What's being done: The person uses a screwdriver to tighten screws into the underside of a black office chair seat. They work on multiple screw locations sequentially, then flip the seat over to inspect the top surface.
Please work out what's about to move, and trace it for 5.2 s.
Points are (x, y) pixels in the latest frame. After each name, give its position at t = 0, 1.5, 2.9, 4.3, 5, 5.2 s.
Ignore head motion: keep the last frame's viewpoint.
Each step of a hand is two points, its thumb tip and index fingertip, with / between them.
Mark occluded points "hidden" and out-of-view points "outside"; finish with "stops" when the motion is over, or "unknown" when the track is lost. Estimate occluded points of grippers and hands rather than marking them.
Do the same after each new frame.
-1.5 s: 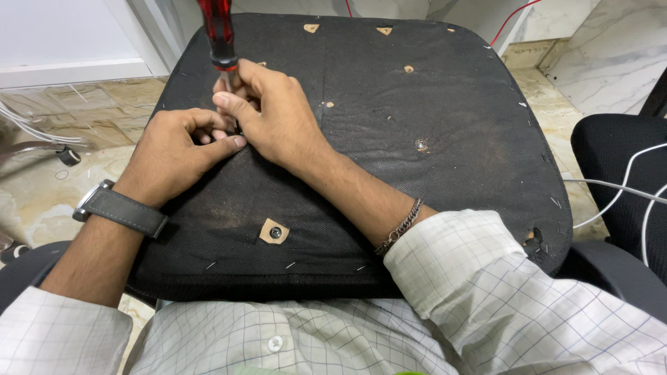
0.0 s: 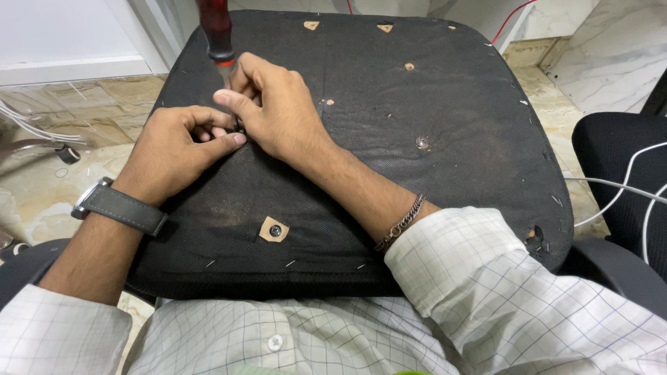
red and black screwdriver: (221, 53) (241, 54) (229, 48) (225, 52) stops
right hand: (225, 93)/(241, 101) (230, 87)/(227, 97) (227, 88)/(233, 97) stops

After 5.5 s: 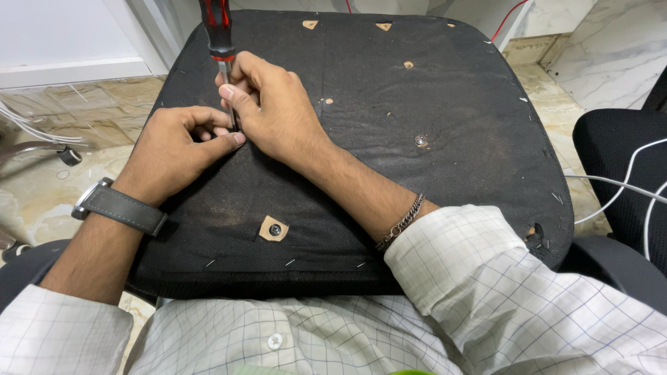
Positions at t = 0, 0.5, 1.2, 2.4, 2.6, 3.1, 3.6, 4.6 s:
red and black screwdriver: (222, 49) (215, 56) (221, 53) (227, 53) (223, 55) (219, 58) (221, 58) (216, 61)
right hand: (224, 87)/(234, 95) (221, 91)/(232, 97) (224, 88)/(236, 95) (226, 86)/(235, 93) (223, 92)/(240, 97) (218, 95)/(240, 98) stops

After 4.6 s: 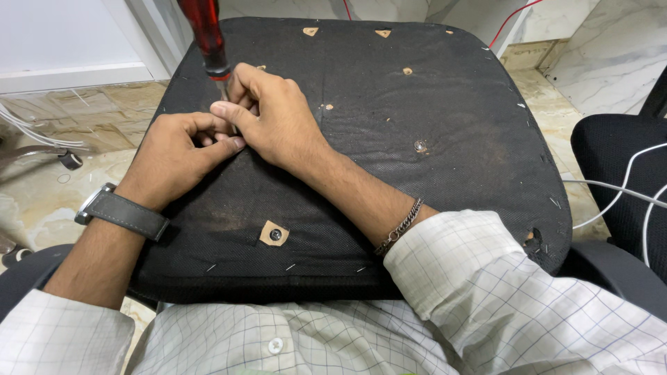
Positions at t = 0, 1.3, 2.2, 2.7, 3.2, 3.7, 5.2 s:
red and black screwdriver: (217, 68) (225, 66) (234, 65) (254, 67) (246, 67) (233, 71) (221, 68)
right hand: (219, 104)/(238, 112) (215, 98)/(226, 107) (222, 97)/(227, 103) (231, 97)/(237, 103) (228, 98)/(234, 104) (226, 106)/(231, 111) (230, 101)/(235, 117)

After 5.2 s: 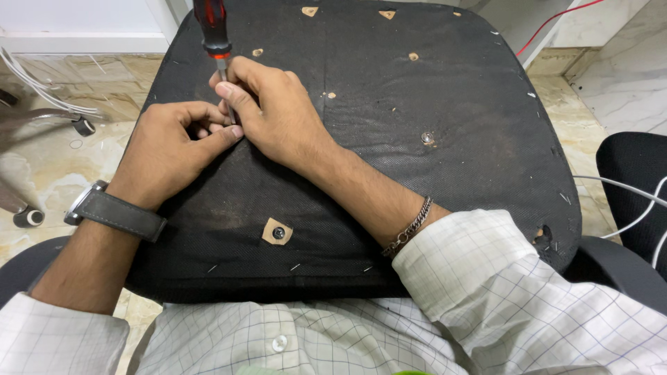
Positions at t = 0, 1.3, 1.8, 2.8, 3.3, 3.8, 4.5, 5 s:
red and black screwdriver: (217, 46) (230, 49) (226, 48) (225, 48) (217, 53) (225, 47) (217, 45) (218, 43)
right hand: (225, 83)/(230, 100) (224, 91)/(230, 84) (217, 87)/(238, 94) (224, 91)/(242, 97) (218, 95)/(241, 102) (221, 91)/(237, 96) (217, 82)/(230, 97) (219, 79)/(227, 94)

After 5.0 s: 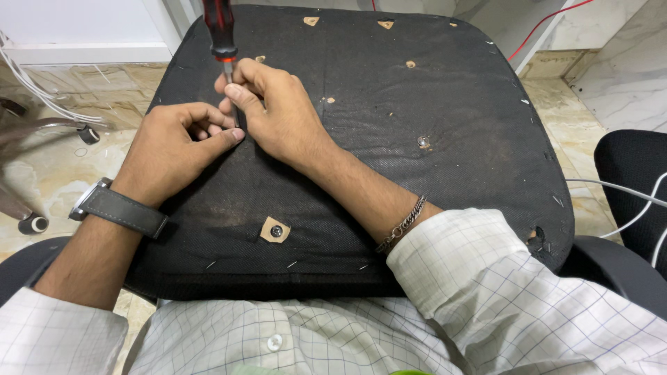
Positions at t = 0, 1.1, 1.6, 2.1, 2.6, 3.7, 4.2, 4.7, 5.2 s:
red and black screwdriver: (223, 49) (218, 55) (221, 54) (214, 62) (233, 55) (226, 46) (191, 72) (191, 97) (305, 30)
left hand: (239, 138)/(229, 135) (239, 137)/(224, 140) (238, 138)/(230, 134) (237, 136)/(225, 139) (237, 138)/(232, 133) (237, 137)/(232, 132) (237, 138)/(235, 133) (245, 150)/(239, 136) (216, 137)/(212, 131)
right hand: (224, 83)/(231, 98) (223, 89)/(229, 104) (225, 94)/(234, 107) (218, 103)/(239, 110) (221, 96)/(236, 98) (231, 95)/(244, 88) (233, 104)/(241, 109) (230, 108)/(247, 129) (257, 66)/(252, 77)

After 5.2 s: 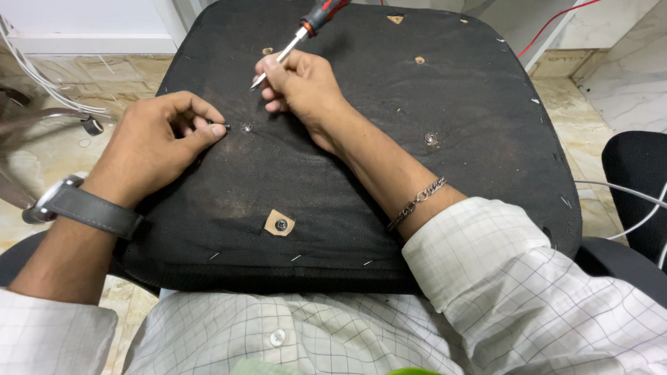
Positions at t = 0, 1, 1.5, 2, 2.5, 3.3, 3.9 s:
red and black screwdriver: (311, 24) (231, 43) (248, 41) (324, 36) (330, 66) (327, 6) outside
small black screw: (226, 127) (229, 128) (228, 126) (255, 92) (275, 66) (295, 67) hidden
left hand: (220, 132)/(216, 126) (221, 135)/(220, 126) (218, 134)/(213, 132) (261, 63)/(252, 58) (280, 73)/(271, 69) (296, 73)/(289, 69) (294, 70)/(286, 64)
right hand: (262, 61)/(256, 72) (231, 92)/(232, 101) (228, 82)/(243, 88) (290, 59)/(297, 67) (298, 75)/(301, 83) (302, 14)/(302, 27) (292, 3)/(293, 14)

